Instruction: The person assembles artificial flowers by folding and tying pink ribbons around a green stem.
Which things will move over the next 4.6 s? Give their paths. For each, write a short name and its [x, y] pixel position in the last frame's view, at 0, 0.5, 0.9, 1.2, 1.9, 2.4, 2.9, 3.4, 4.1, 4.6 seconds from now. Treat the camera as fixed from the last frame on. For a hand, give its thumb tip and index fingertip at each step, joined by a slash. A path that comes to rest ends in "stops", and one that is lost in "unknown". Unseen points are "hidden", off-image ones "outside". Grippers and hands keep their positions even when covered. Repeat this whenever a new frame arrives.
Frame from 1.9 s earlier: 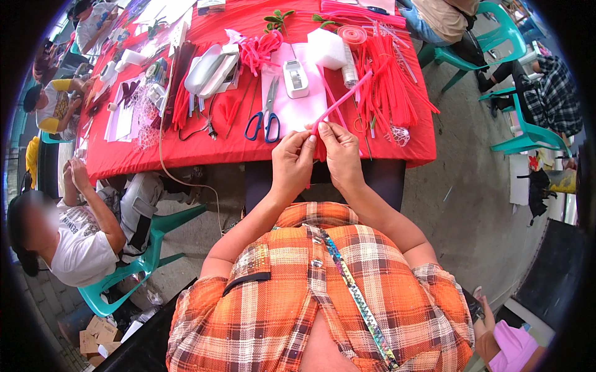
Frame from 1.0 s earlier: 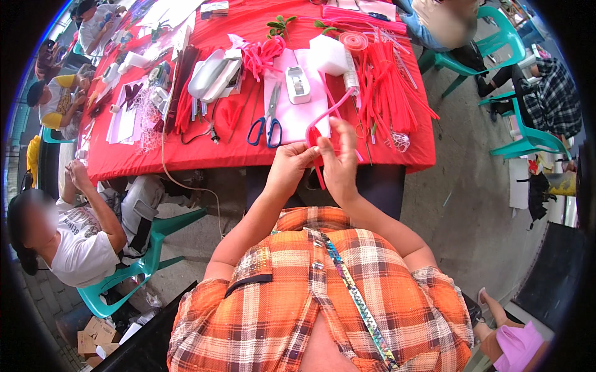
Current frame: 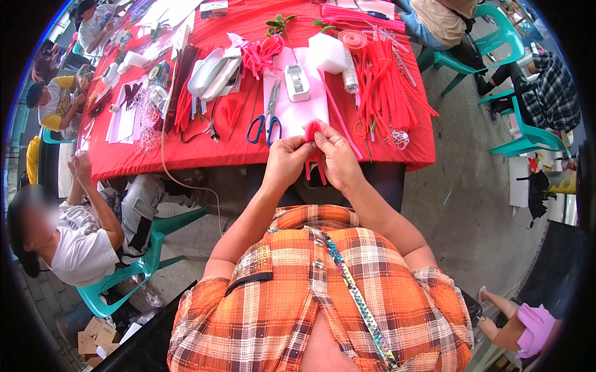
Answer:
left hand: [313, 143]/[315, 145] [309, 140]/[307, 139] [307, 138]/[310, 140] [309, 142]/[310, 141] [303, 138]/[311, 140] [301, 142]/[310, 144] [313, 156]/[314, 155] [312, 153]/[317, 156] [307, 155]/[314, 162] [309, 155]/[317, 161]
right hand: [318, 131]/[308, 125] [317, 134]/[307, 129] [314, 136]/[306, 130] [315, 134]/[309, 125] [307, 134]/[301, 121] [303, 136]/[290, 134] [304, 134]/[294, 134] [306, 136]/[294, 142] [304, 141]/[294, 151] [303, 142]/[290, 144]

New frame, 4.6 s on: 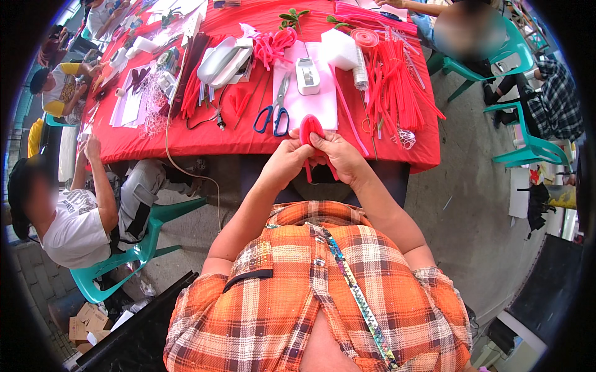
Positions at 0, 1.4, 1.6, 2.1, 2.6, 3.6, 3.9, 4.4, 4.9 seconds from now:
pink pipe-cleaner petal: [311, 128] [326, 121] [326, 122] [326, 122] [326, 124] [323, 124] [321, 134] [321, 154] [324, 160]
left hand: [316, 147]/[323, 154] [312, 138]/[319, 155] [308, 137]/[320, 149] [310, 141]/[321, 147] [308, 138]/[316, 142] [311, 140]/[317, 140] [310, 139]/[314, 139] [310, 146]/[309, 146] [312, 150]/[312, 148]
right hand: [311, 134]/[297, 135] [321, 121]/[311, 130] [320, 123]/[310, 129] [323, 120]/[307, 128] [321, 123]/[302, 124] [320, 126]/[306, 126] [341, 119]/[324, 116] [318, 154]/[313, 158] [319, 157]/[311, 166]

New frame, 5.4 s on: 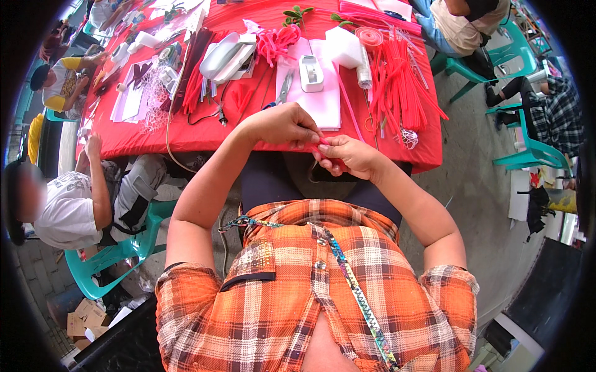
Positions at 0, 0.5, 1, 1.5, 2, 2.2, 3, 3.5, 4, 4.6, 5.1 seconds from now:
pink pipe-cleaner petal: [325, 154] [323, 151] [327, 151] [327, 149] [327, 145] [325, 144] [325, 157] [324, 156] [319, 145] [317, 142] [320, 138]
left hand: [313, 142]/[317, 140] [313, 152]/[325, 137] [314, 148]/[324, 137] [316, 145]/[319, 140] [309, 138]/[311, 133] [308, 137]/[311, 132] [311, 146]/[314, 140] [310, 146]/[311, 142] [310, 142]/[313, 134] [306, 129]/[300, 125] [298, 133]/[298, 123]
right hand: [319, 145]/[317, 159] [319, 146]/[320, 160] [322, 146]/[321, 162] [322, 148]/[317, 161] [331, 153]/[318, 147] [330, 146]/[317, 144] [318, 145]/[315, 160] [319, 142]/[315, 157] [318, 141]/[315, 155] [319, 138]/[318, 153] [322, 133]/[318, 146]

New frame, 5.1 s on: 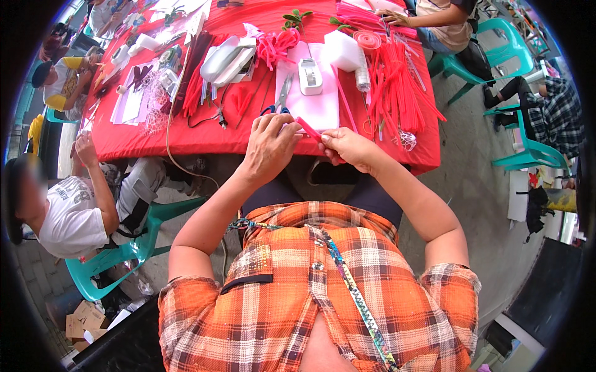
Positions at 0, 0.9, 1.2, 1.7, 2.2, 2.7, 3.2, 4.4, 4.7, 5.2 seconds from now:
left hand: [298, 136]/[297, 126] [298, 147]/[305, 140] [300, 130]/[299, 128] [307, 125]/[307, 128] [316, 149]/[316, 147] [305, 131]/[306, 133] [312, 136]/[313, 140] [312, 135]/[315, 130] [309, 134]/[315, 128] [305, 131]/[308, 128]
right hand: [321, 136]/[318, 149] [321, 137]/[323, 147] [319, 140]/[319, 142] [320, 142]/[322, 146] [321, 135]/[322, 135] [323, 145]/[319, 142] [323, 132]/[325, 133] [324, 130]/[328, 134] [323, 132]/[325, 135] [320, 134]/[322, 134]

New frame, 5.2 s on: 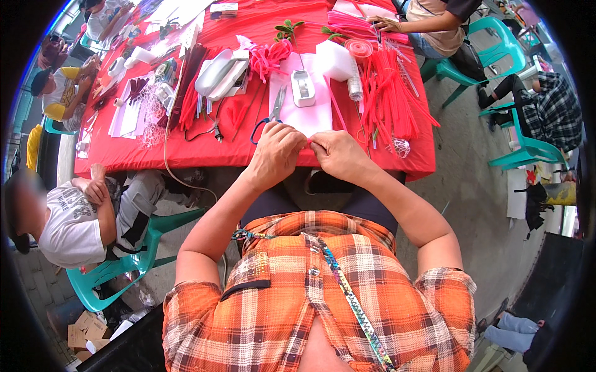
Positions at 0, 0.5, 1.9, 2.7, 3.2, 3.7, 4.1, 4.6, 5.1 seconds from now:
pink pipe-cleaner petal: [308, 142] [311, 147] [317, 168] [328, 179] [318, 180] [331, 175] [323, 196] [318, 195] [320, 183]
left hand: [300, 143]/[302, 141] [306, 143]/[307, 150] [315, 167]/[311, 175] [317, 181]/[322, 172] [314, 174]/[314, 181] [326, 177]/[327, 172] [322, 198]/[317, 197] [318, 195]/[311, 202] [324, 201]/[319, 194]
right hand: [315, 145]/[316, 145] [323, 154]/[321, 151] [323, 174]/[326, 173] [328, 174]/[328, 186] [325, 185]/[326, 184] [334, 176]/[333, 182] [334, 199]/[334, 197] stops

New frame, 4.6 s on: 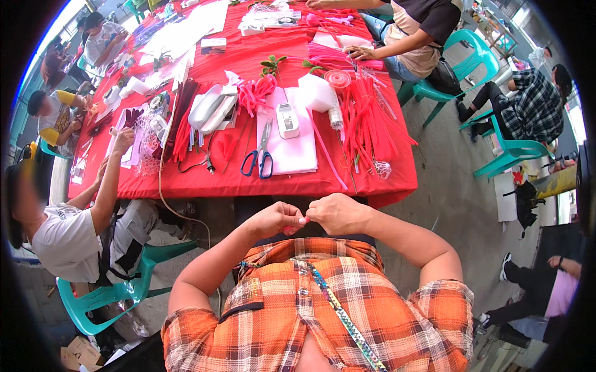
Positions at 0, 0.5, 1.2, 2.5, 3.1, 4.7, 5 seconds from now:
pink pipe-cleaner petal: [306, 219] [308, 208] [309, 191] [315, 189] [311, 195] [314, 183] [313, 186]
left hand: [307, 219]/[300, 227] [312, 225]/[307, 219] [305, 198]/[306, 201] [308, 200]/[310, 201] [299, 200]/[302, 202] [299, 189]/[301, 191] [297, 194]/[301, 196]
right hand: [318, 221]/[318, 218] [320, 224]/[320, 220] [314, 184]/[312, 179] [328, 170]/[318, 181] [322, 179]/[313, 187] [330, 170]/[322, 173] [325, 172]/[317, 178]

